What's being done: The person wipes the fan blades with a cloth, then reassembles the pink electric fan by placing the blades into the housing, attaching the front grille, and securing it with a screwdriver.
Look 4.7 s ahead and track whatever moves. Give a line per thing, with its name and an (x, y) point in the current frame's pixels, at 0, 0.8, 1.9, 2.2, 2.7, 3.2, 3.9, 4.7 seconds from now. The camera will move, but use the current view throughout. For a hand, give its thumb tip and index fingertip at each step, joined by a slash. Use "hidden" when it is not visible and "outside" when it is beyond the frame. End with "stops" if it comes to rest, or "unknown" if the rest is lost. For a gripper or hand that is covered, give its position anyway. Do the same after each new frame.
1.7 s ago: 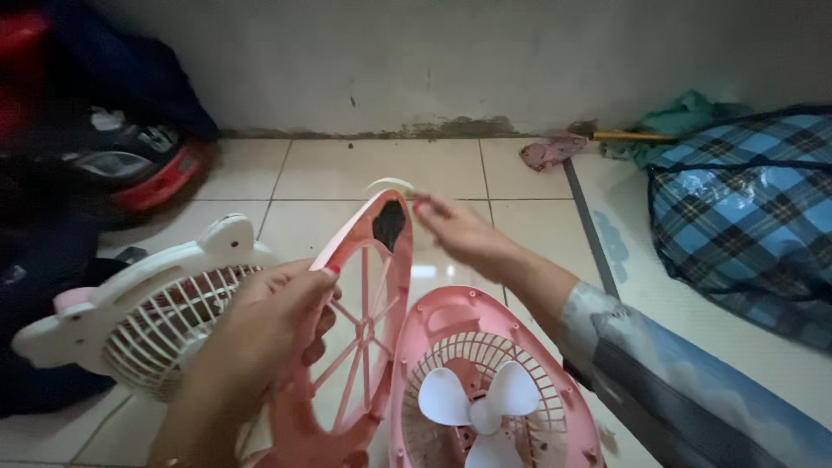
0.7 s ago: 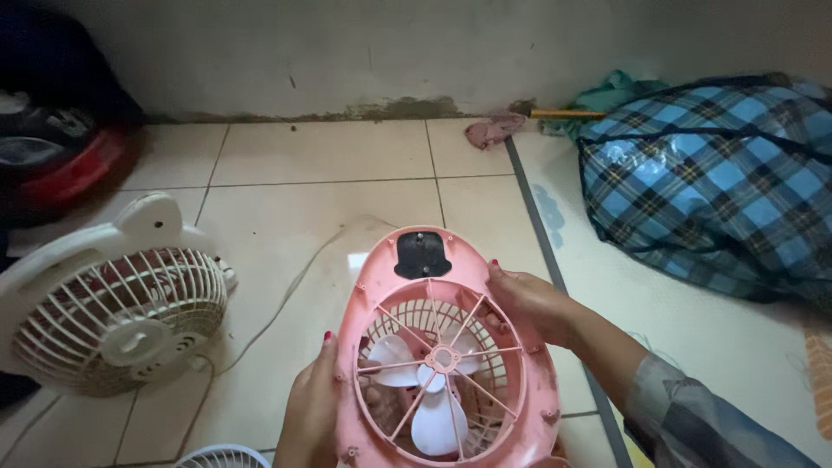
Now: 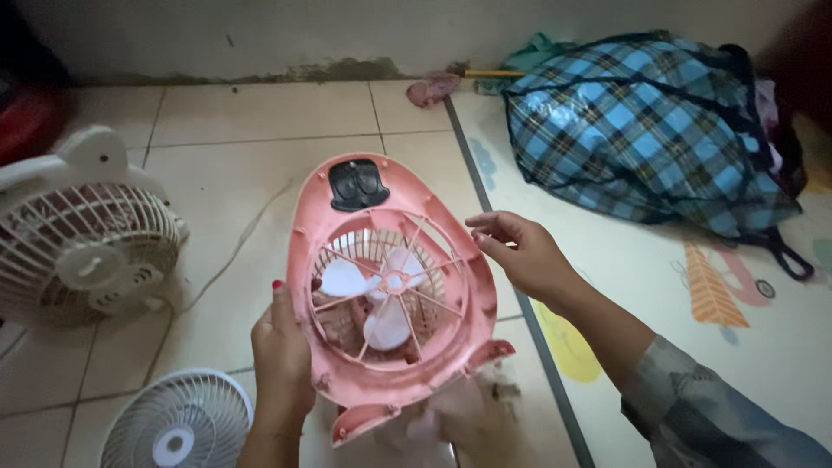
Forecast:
pink fan front cover with face: (393, 286) (352, 316) (483, 336) (472, 340) (492, 294) (474, 302) (442, 286) (419, 303)
pale pink wiping cloth: (449, 419) (417, 431) (481, 206) (461, 234) (403, 261) (376, 323) (449, 379) (464, 385)
left hand: (278, 287)/(319, 288) (232, 342)/(278, 333) (380, 332)/(405, 345) (374, 338)/(406, 352) (365, 325)/(376, 310) (364, 328)/(387, 315) (340, 314)/(363, 304) (313, 314)/(334, 343)
right hand: (478, 240)/(467, 225) (485, 440)/(440, 399) (474, 248)/(468, 233) (454, 269)/(454, 260) (409, 301)/(408, 283) (398, 354)/(389, 330) (460, 412)/(456, 400) (476, 411)/(464, 392)

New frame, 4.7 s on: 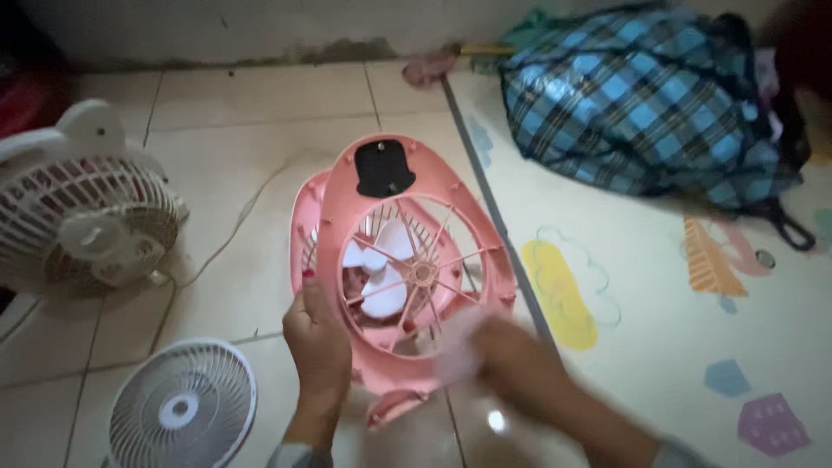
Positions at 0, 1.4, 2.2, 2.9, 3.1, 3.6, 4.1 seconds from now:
pink fan front cover with face: (416, 270) (421, 283) (431, 302) (421, 270) (416, 253) (459, 251) (444, 248)
pale pink wiping cloth: (460, 348) (541, 301) (517, 282) (505, 263) (496, 326) (429, 364) (442, 351)
left hand: (308, 281)/(331, 311) (316, 297)/(343, 316) (332, 300)/(356, 319) (318, 279)/(345, 305) (314, 268)/(344, 287) (357, 267)/(377, 273) (347, 267)/(373, 280)
right hand: (473, 375)/(460, 356) (534, 284)/(527, 292) (530, 280)/(522, 268) (521, 296)/(522, 279) (496, 351)/(505, 338) (456, 385)/(449, 369) (473, 377)/(467, 354)

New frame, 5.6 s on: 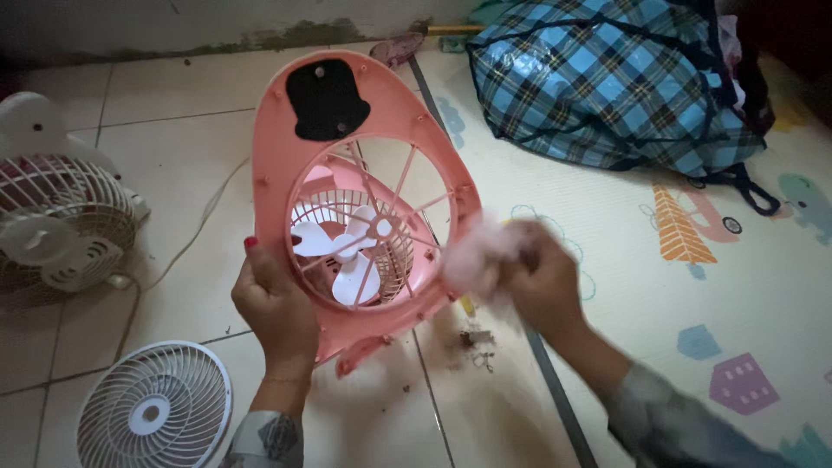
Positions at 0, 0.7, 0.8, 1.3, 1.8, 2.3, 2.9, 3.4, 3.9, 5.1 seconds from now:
pink fan front cover with face: (367, 214) (371, 206) (371, 210) (342, 220) (287, 137) (337, 233) (335, 262) stops
pink fan body with white blades: (348, 250) (348, 250) (348, 250) (348, 250) (348, 250) (348, 250) (326, 270) stops
pale pink wiping cloth: (481, 257) (444, 344) (440, 355) (442, 367) (446, 383) stops
left hand: (254, 243)/(299, 256) (253, 242)/(299, 251) (250, 241)/(296, 249) (239, 242)/(287, 243) (293, 202)/(284, 186) (273, 276)/(262, 271) (274, 299)/(235, 284) (274, 289)/(234, 280) (272, 286)/(256, 282) (321, 331)/(289, 331)
right hand: (495, 265)/(486, 253) (468, 348)/(461, 336) (468, 369)/(472, 359) (386, 349)/(374, 279) (347, 246)/(350, 193) (423, 179)/(407, 183) (401, 229)/(410, 216) (400, 234)/(408, 222) (394, 226)/(407, 225) (407, 251)/(402, 261)

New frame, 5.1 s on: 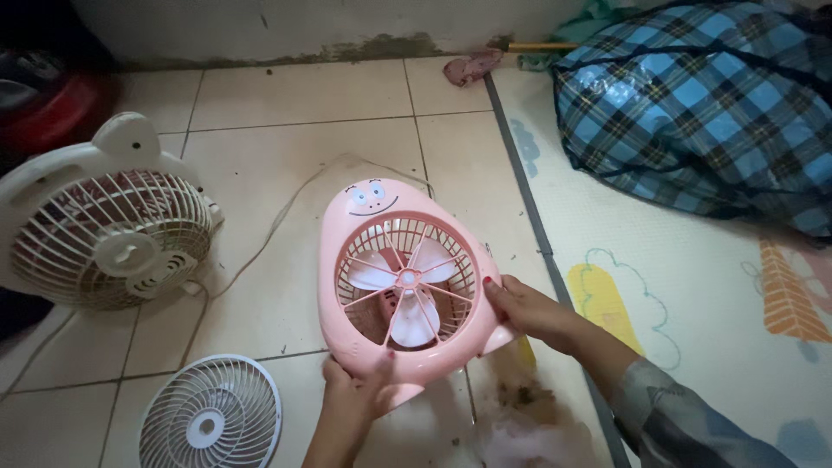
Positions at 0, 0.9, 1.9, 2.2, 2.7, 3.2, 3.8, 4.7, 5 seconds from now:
pink fan front cover with face: (408, 282) (409, 277) (411, 279) (411, 280) (404, 284) (403, 285) (405, 293) (398, 294) (388, 300)
pink fan body with white blades: (406, 296) (407, 293) (408, 294) (408, 292) (403, 296) (401, 297) (404, 305) (400, 311) (390, 317)
left hand: (391, 354)/(357, 346) (385, 398)/(367, 379) (373, 380)/(334, 361) (339, 321)/(325, 318) (329, 325)/(333, 317) (324, 322)/(334, 319) (328, 255)/(317, 280) (337, 221)/(329, 235) (298, 257)/(310, 278)
right hand: (485, 281)/(476, 287) (500, 347)/(503, 321) (507, 312)/(508, 290) (497, 270)/(479, 285) (480, 281)/(471, 282) (478, 279)/(471, 285) (441, 233)/(460, 244) (389, 197)/(394, 218) (381, 199)/(393, 220)

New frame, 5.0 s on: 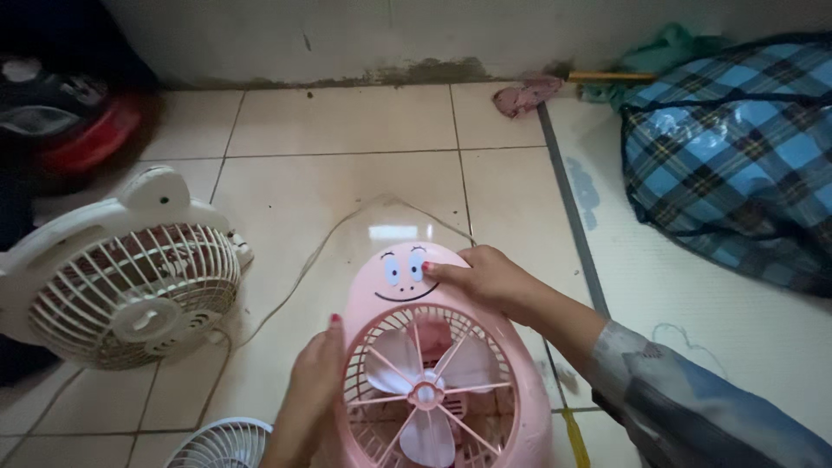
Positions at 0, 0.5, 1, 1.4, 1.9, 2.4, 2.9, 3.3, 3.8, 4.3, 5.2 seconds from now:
pink fan front cover with face: (426, 380) (391, 322) hidden hidden hidden hidden hidden hidden hidden hidden hidden
pink fan body with white blades: (426, 393) (395, 260) (425, 342) (420, 342) (424, 338) (430, 331) stops
yellow-handled screwdriver: (569, 419) (569, 419) (569, 419) (569, 419) (569, 419) (570, 396) (563, 384) (572, 371) (575, 378) (544, 402) (563, 374)
left hand: (331, 320)/(341, 336) (265, 304)/(344, 319) (345, 371)/(370, 369) (390, 416)/(376, 394) (397, 421)/(365, 405) (529, 397)/(527, 382) (510, 423)/(516, 413) (512, 419)/(514, 421) (513, 425)/(517, 428) (516, 428)/(510, 419) (502, 443)/(497, 424)
right hand: (427, 270)/(437, 289) (429, 361)/(425, 294) (482, 445)/(466, 440) (472, 446)/(455, 430) (475, 433)/(471, 414) (569, 371)/(571, 371) (565, 400)/(572, 378) (574, 390)/(577, 387) (571, 390)/(565, 391) (524, 428)/(522, 430) (550, 395)/(549, 388)

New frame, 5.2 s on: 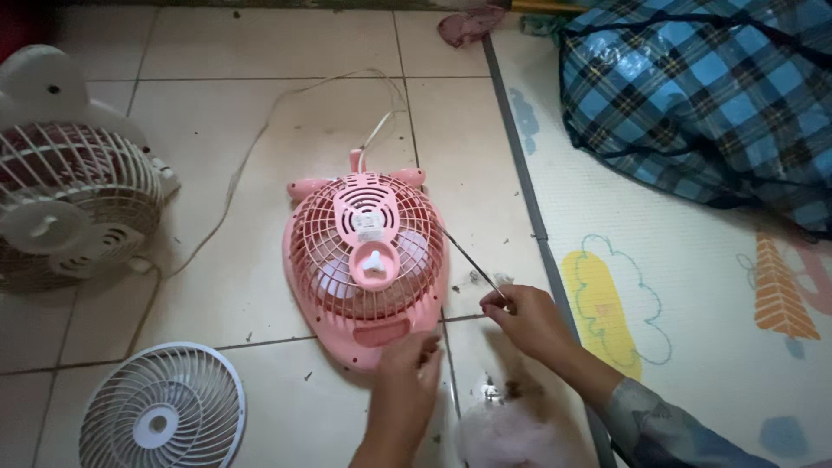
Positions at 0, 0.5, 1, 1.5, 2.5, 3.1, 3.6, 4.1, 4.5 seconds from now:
yellow-handled screwdriver: (499, 294) (533, 302) (527, 311) (516, 293) (489, 296) (441, 332) (464, 312) (523, 321) (471, 331)
small metal screw: hidden hidden (513, 328) hidden hidden (413, 351) stops
left hand: (437, 353)/(433, 337) (504, 335)/(499, 327) (512, 331)/(507, 334) (486, 333)/(483, 327) (405, 345)/(402, 329) (407, 356)/(406, 344) stops
right hand: (486, 311)/(485, 306) (517, 324)/(522, 322) (517, 332)/(520, 332) (506, 322)/(507, 322) (476, 321)/(480, 321) (426, 351)/(423, 347) (459, 337)/(456, 322) (518, 323)/(526, 308) (470, 331)/(485, 319)

